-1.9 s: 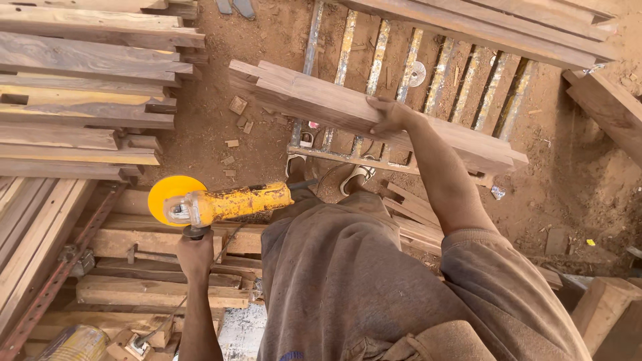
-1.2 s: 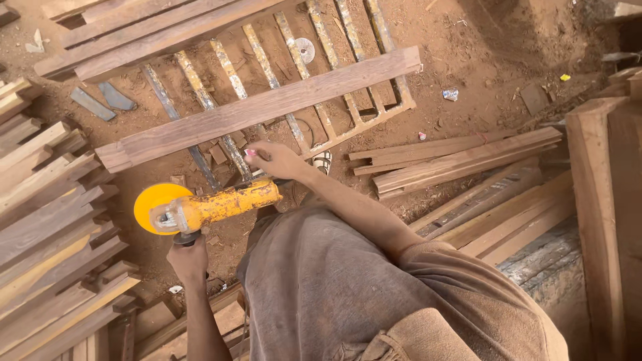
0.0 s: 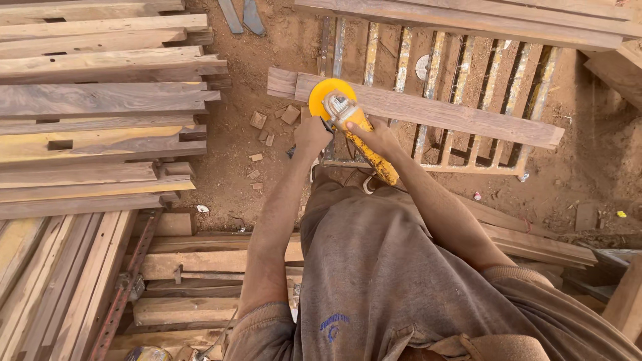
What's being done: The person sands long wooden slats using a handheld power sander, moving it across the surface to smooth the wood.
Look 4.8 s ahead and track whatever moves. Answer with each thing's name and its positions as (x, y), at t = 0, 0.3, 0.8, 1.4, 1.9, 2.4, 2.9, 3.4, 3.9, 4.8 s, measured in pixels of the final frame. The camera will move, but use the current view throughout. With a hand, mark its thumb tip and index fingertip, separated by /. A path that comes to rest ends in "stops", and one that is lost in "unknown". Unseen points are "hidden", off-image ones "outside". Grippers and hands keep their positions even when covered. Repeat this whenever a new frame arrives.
yellow handheld disc sander: (350, 120) (339, 113) (325, 111) (378, 130) (501, 155) (488, 153) (387, 133) (346, 120) (446, 147) (471, 152)
left hand: (327, 129)/(319, 127) (318, 128)/(309, 123) (308, 127)/(301, 124) (357, 140)/(349, 138) (471, 159)/(464, 156) (459, 159)/(453, 156) (370, 145)/(359, 144) (330, 137)/(320, 133) (423, 154)/(413, 149) (444, 157)/(437, 154)
right hand: (348, 126)/(362, 119) (336, 118)/(355, 105) (323, 117)/(336, 104) (379, 135)/(398, 130) (509, 159)/(516, 162) (496, 158)/(504, 158) (388, 139)/(408, 131) (345, 125)/(363, 118) (453, 152)/(457, 151) (481, 159)/(480, 158)

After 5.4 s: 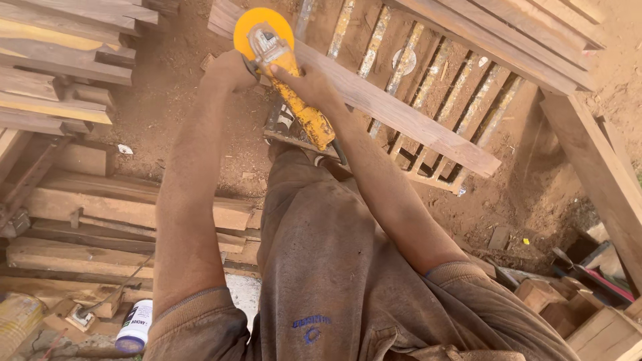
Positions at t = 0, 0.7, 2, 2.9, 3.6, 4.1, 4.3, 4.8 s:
yellow handheld disc sander: (282, 70) (436, 161) (451, 187) (438, 182) (433, 186) (437, 157) (418, 140) (444, 178)
left hand: (254, 77)/(246, 73) (410, 154)/(400, 146) (436, 181)/(428, 169) (422, 163)/(416, 149) (415, 170)/(411, 150) (414, 152)/(404, 138) (392, 130)/(382, 125) (425, 171)/(417, 156)
right hand: (276, 70)/(296, 72) (448, 171)/(443, 167) (454, 206)/(459, 200) (453, 199)/(450, 196) (449, 203)/(446, 199) (449, 179)/(450, 171) (436, 163)/(440, 154) (453, 198)/(453, 191)

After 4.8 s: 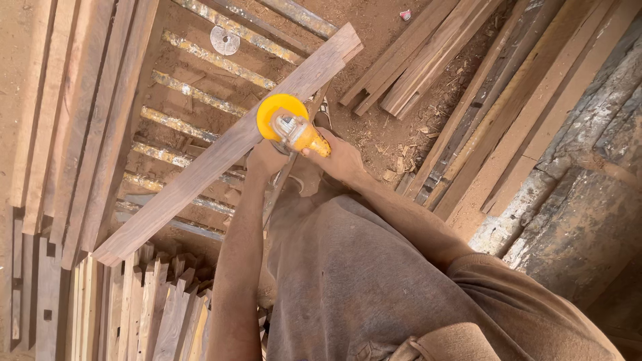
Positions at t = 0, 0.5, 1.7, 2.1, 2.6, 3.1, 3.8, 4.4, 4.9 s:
yellow handheld disc sander: (299, 133) (335, 95) (226, 269) (292, 288) (321, 275) (322, 263) (295, 246) (255, 189) (265, 168)
long wooden slat with tenon ends: (231, 145) (231, 145) (201, 164) (226, 164) (257, 153) (268, 157) (276, 165) (251, 113) (251, 113)
left hand: (291, 150)/(279, 148) (309, 107)/(304, 105) (234, 283)/(235, 284) (311, 292)/(320, 290) (340, 278)/(344, 276) (341, 267)/(345, 263) (314, 252)/(318, 250) (275, 209)/(277, 209) (277, 187)/(277, 190)
right hand: (304, 153)/(315, 128) (337, 109)/(351, 93) (219, 201)/(186, 166) (262, 147)/(225, 130) (282, 147)/(230, 128) (301, 156)/(245, 150) (279, 206)/(254, 192) (264, 192)/(253, 163) (261, 188)/(266, 160)

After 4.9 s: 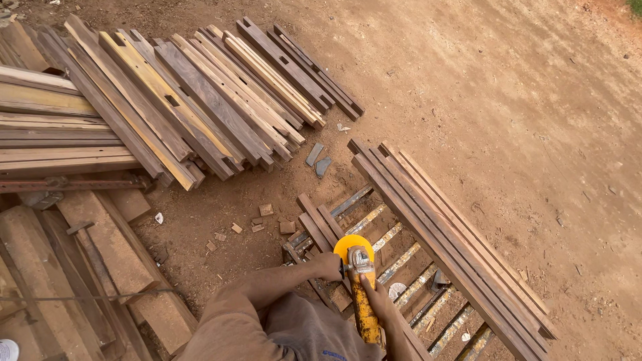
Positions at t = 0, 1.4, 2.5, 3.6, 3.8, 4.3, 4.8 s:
yellow handheld disc sander: (362, 281) (371, 301) (381, 299) (378, 307) (381, 326) (389, 257) (387, 250)
left hand: (338, 276)/(331, 271) (349, 294)/(347, 289) (355, 291)/(356, 288) (360, 294)/(357, 289) (362, 309)/(359, 306) (368, 245)/(365, 241) (369, 238)/(368, 233)
right hand: (362, 276)/(363, 283) (378, 298)/(375, 306) (387, 294)/(381, 301) (387, 302)/(383, 312) (390, 322)/(384, 329) (397, 251)/(392, 263) (397, 245)/(388, 258)

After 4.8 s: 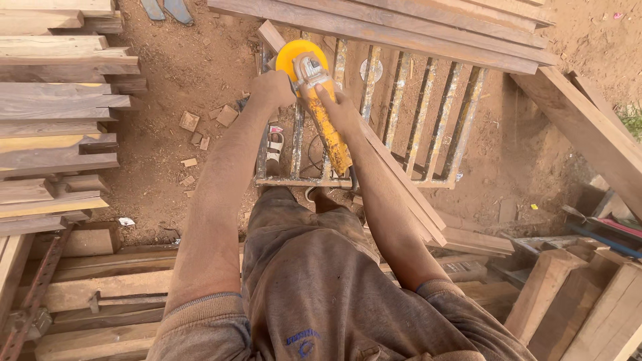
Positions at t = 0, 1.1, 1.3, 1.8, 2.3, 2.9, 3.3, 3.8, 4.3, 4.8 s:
yellow handheld disc sander: (317, 94) (382, 183) (395, 203) (410, 224) (375, 177) (345, 141) (391, 205) (350, 144) (326, 113) (366, 194)
left hand: (288, 99)/(282, 90) (361, 177)/(356, 171) (373, 195)/(368, 189) (389, 215)/(385, 209) (358, 178)/(348, 172) (325, 147)/(315, 142) (369, 193)/(365, 190) (329, 145)/(317, 143) (296, 115)/(292, 107) (353, 193)/(348, 182)
right hand: (320, 90)/(326, 99) (394, 187)/(388, 190) (405, 207)/(398, 209) (422, 228)/(411, 228) (388, 184)/(385, 183) (358, 150)/(359, 146) (402, 206)/(394, 209) (363, 149)/(361, 147) (343, 121)/(344, 116) (377, 201)/(370, 200)

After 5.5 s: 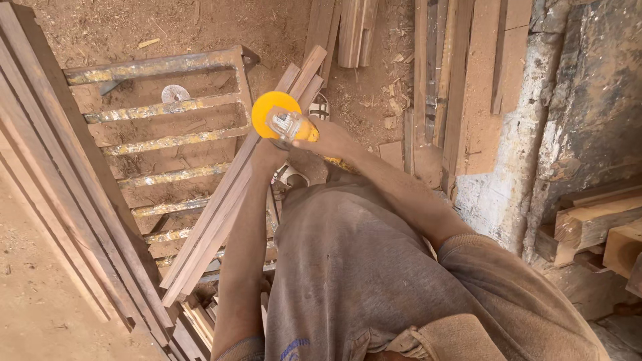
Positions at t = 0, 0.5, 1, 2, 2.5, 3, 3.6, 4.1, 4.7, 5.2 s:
yellow handheld disc sander: (297, 128) (272, 130) (303, 121) (283, 149) (231, 182) (357, 80) (432, 56) (437, 52) (409, 58) (314, 100)
left hand: (290, 141)/(283, 139) (261, 139)/(258, 136) (289, 127)/(292, 116) (276, 160)/(272, 154) (237, 195)/(236, 192) (338, 93)/(329, 96) (401, 65)/(398, 63) (407, 62)/(405, 62) (383, 72)/(380, 71) (302, 120)/(299, 118)
right hand: (294, 143)/(304, 118) (267, 148)/(281, 123) (298, 137)/(310, 117) (280, 167)/(292, 142) (228, 203)/(233, 168) (353, 91)/(365, 74) (433, 57)/(438, 52) (440, 55)/(443, 52) (407, 63)/(413, 52) (304, 113)/(313, 89)

